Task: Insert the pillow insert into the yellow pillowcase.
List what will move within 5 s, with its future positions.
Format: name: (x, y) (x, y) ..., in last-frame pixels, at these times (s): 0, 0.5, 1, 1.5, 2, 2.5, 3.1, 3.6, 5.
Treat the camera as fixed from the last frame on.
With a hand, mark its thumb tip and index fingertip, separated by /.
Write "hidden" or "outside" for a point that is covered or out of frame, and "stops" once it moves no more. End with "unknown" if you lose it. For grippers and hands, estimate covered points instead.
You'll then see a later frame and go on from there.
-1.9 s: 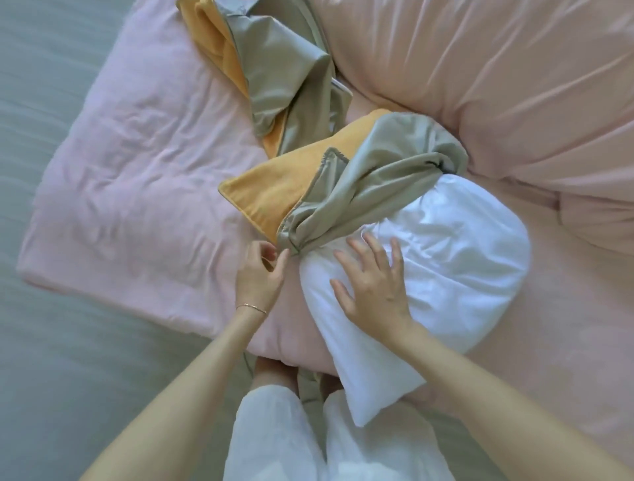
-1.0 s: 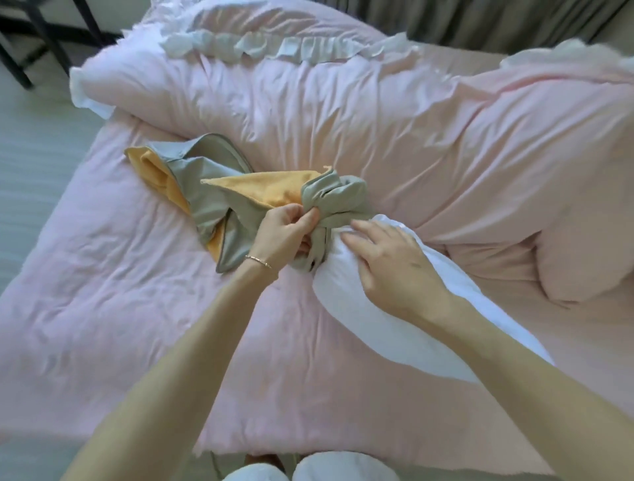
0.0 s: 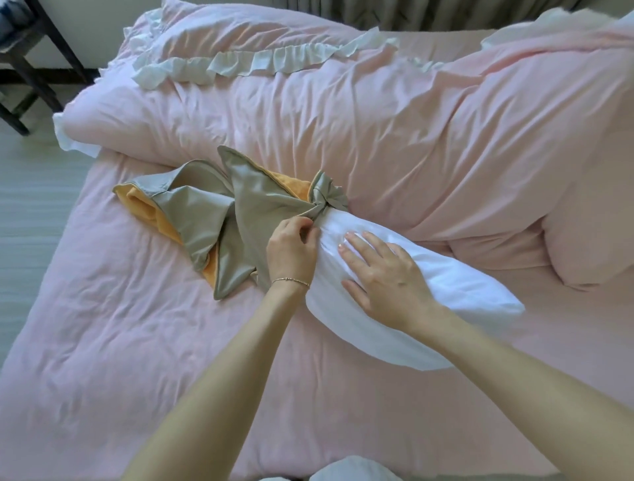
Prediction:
white pillow insert: (401, 293) (399, 283) (356, 272) (350, 241) (376, 234) (314, 319) (305, 330) (308, 330) (307, 335)
yellow and grey-green pillowcase: (272, 208) (282, 203) (238, 209) (227, 214) (262, 197) (223, 223) (241, 252) (238, 247) (229, 256)
left hand: (311, 226)/(309, 222) (303, 232)/(302, 230) (264, 227)/(268, 230) (268, 231)/(268, 226) (302, 211)/(296, 212) (282, 227)/(279, 229) (269, 270)/(266, 264) (284, 253)/(286, 259) (195, 305)/(204, 316)
right hand: (347, 278)/(348, 251) (357, 261)/(343, 239) (295, 261)/(282, 234) (288, 220)/(286, 217) (332, 210)/(345, 207) (332, 236)/(328, 236) (302, 281)/(303, 252) (276, 282)/(268, 265) (292, 316)/(274, 293)

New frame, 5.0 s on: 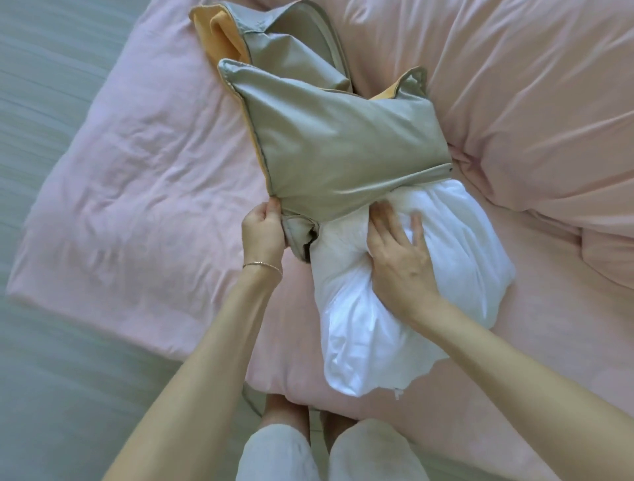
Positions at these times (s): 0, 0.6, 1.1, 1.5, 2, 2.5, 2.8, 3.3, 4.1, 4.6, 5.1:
white pillow insert: (401, 283) (386, 282) (383, 279) (384, 277) (384, 267) (384, 271) (384, 271) (595, 287) (487, 306) (500, 290) (489, 292)
yellow and grey-green pillowcase: (337, 149) (325, 162) (322, 154) (323, 155) (315, 153) (311, 165) (315, 161) (478, 22) (415, 122) (422, 118) (434, 114)
left hand: (273, 197)/(283, 215) (296, 231)/(295, 226) (329, 187)/(325, 188) (313, 223)/(318, 214) (332, 211)/(332, 216) (267, 254)/(249, 248) (267, 246)/(270, 255) (501, 55)/(507, 76) (415, 118)/(404, 116) (435, 164)/(407, 179) (427, 183)/(408, 197)
right hand: (390, 254)/(373, 218) (362, 239)/(355, 227) (376, 236)/(374, 210) (369, 250)/(369, 218) (328, 231)/(320, 211) (357, 243)/(356, 234) (278, 304)/(292, 259) (613, 141)/(558, 125) (410, 288)/(459, 204) (465, 246)/(477, 174) (458, 257)/(464, 203)

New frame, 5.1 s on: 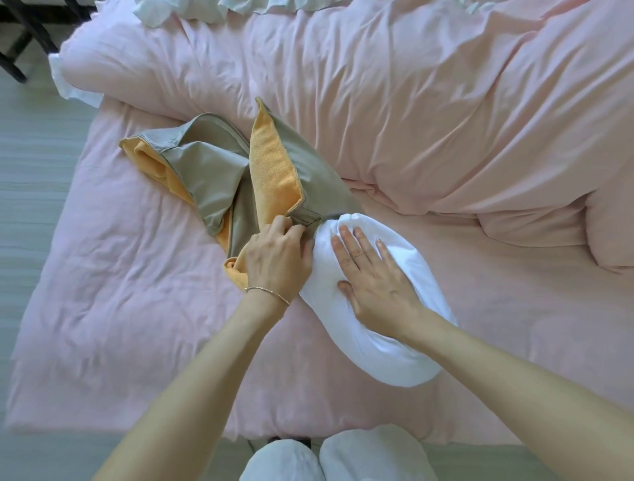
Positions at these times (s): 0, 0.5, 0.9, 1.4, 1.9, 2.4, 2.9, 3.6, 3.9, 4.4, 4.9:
white pillow insert: (374, 298) (370, 292) (325, 312) (317, 323) (287, 351) (295, 357) (212, 385) (224, 377) (299, 307) (314, 319) (283, 300)
yellow and grey-green pillowcase: (292, 188) (302, 183) (254, 217) (250, 221) (226, 258) (225, 260) (208, 248) (190, 241) (205, 191) (228, 190) (202, 190)
left hand: (303, 235)/(299, 246) (299, 212)/(308, 218) (232, 271)/(243, 271) (245, 275)/(249, 277) (178, 348)/(187, 344) (282, 279)/(286, 285) (191, 278)/(188, 272) (209, 260)/(206, 258) (220, 247)/(218, 247) (251, 237)/(252, 250) (201, 240)/(206, 241)
right hand: (344, 279)/(339, 239) (336, 268)/(326, 242) (248, 268)/(248, 262) (290, 285)/(295, 252) (205, 361)/(204, 344) (334, 282)/(341, 267) (202, 334)/(204, 307) (256, 283)/(257, 254) (263, 247)/(260, 215) (281, 266)/(287, 229) (226, 275)/(227, 251)

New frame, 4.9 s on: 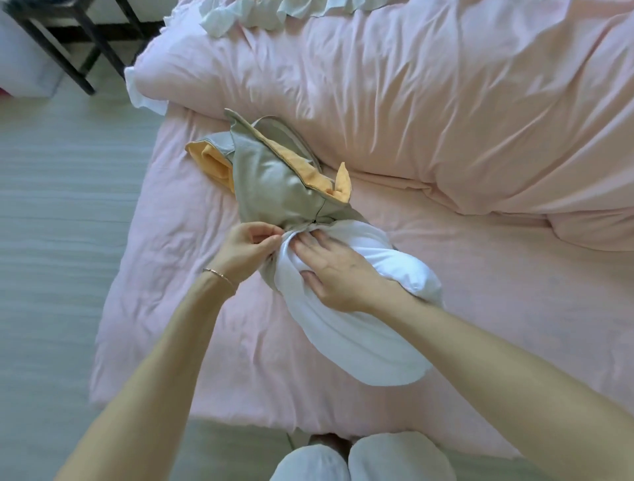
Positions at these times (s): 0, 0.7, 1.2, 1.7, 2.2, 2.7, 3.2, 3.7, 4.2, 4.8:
white pillow insert: (357, 298) (407, 290) (363, 293) (340, 291) (358, 285) (467, 258) (395, 358) (386, 350) (399, 363) (395, 365)
yellow and grey-green pillowcase: (282, 188) (316, 188) (290, 181) (248, 209) (265, 202) (398, 160) (343, 258) (341, 260) (324, 290) (338, 286)
left hand: (278, 237)/(286, 238) (344, 231)/(343, 227) (293, 241)/(310, 236) (265, 270)/(274, 268) (303, 229)/(303, 257) (311, 162)/(324, 170) (336, 316)/(323, 296) (330, 267)/(327, 270) (315, 309)/(319, 321) (400, 273)/(401, 279)
right hand: (304, 272)/(299, 248) (393, 239)/(394, 225) (328, 258)/(333, 234) (309, 252)/(312, 240) (391, 198)/(398, 232) (394, 230)/(418, 254) (378, 297)/(368, 288) (362, 244)/(348, 239) (358, 227)/(356, 203) (454, 272)/(443, 280)

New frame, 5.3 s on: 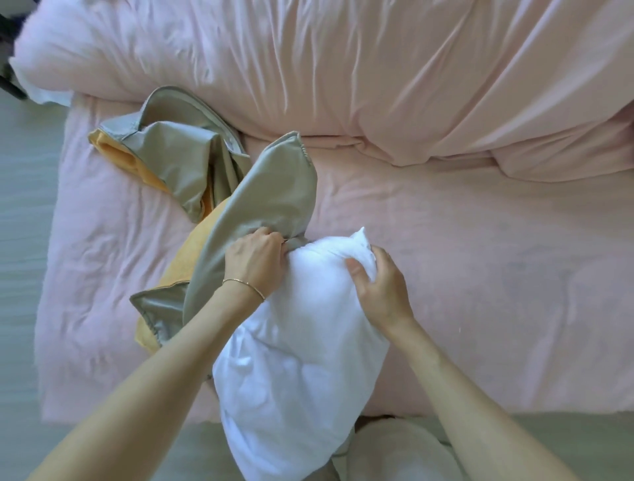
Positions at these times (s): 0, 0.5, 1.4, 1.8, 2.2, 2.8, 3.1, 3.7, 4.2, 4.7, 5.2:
white pillow insert: (302, 342) (470, 222) (200, 282) (202, 308) (238, 307) (199, 234) (232, 197) (222, 144) (187, 222) (95, 295) (131, 179)
yellow and grey-green pillowcase: (238, 243) (318, 94) (103, 267) (102, 255) (101, 279) (65, 209) (93, 188) (132, 164) (52, 249) (53, 289) (9, 220)
left hand: (290, 233)/(278, 248) (356, 123)/(371, 137) (126, 307)/(115, 318) (115, 297)/(105, 313) (123, 331)/(119, 349) (102, 202)/(103, 184) (144, 221)/(145, 209) (172, 168)/(178, 166) (92, 256)/(99, 251) (84, 291)/(87, 295) (63, 173)/(67, 180)
right hand: (349, 256)/(356, 253) (456, 76)/(468, 24) (90, 317)/(123, 307) (111, 302)/(122, 276) (141, 306)/(139, 299) (158, 221)/(137, 178) (183, 162)/(170, 126) (182, 162)/(150, 110) (141, 260)/(119, 244) (78, 325)/(62, 286) (123, 153)/(100, 106)

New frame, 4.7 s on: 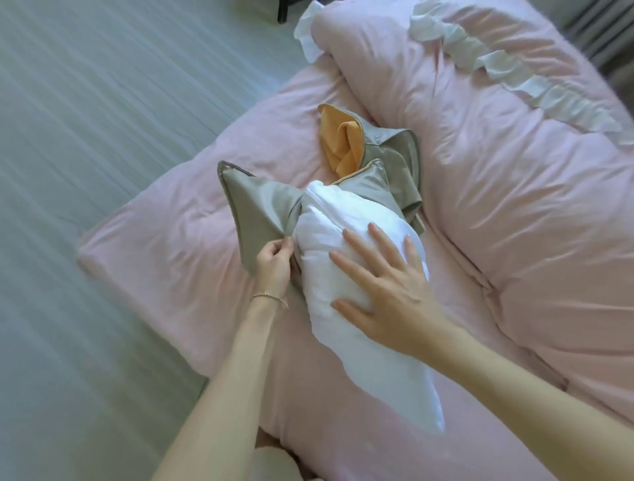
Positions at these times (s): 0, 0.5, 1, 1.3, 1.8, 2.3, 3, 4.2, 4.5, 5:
white pillow insert: (365, 288) (526, 290) (559, 368) (580, 356) (600, 360) (453, 316) (459, 307) (392, 305) (398, 325) (396, 325)
yellow and grey-green pillowcase: (277, 218) (399, 215) (465, 283) (465, 287) (473, 279) (454, 332) (437, 312) (435, 324) (426, 337) (428, 329)
left hand: (290, 237)/(296, 246) (465, 229)/(460, 232) (489, 323)/(505, 318) (499, 337)/(506, 343) (497, 310)/(490, 312) (398, 308)/(405, 322) (391, 288)/(402, 296) (344, 319)/(348, 327) (340, 318)/(341, 328) (364, 294)/(348, 308)
right hand: (335, 295)/(334, 251) (551, 282)/(560, 244) (590, 369)/(602, 338) (623, 342)/(629, 324) (584, 376)/(610, 341) (436, 329)/(416, 314) (443, 363)/(462, 328) (342, 340)/(328, 327) (434, 308)/(420, 287) (392, 301)/(382, 281)

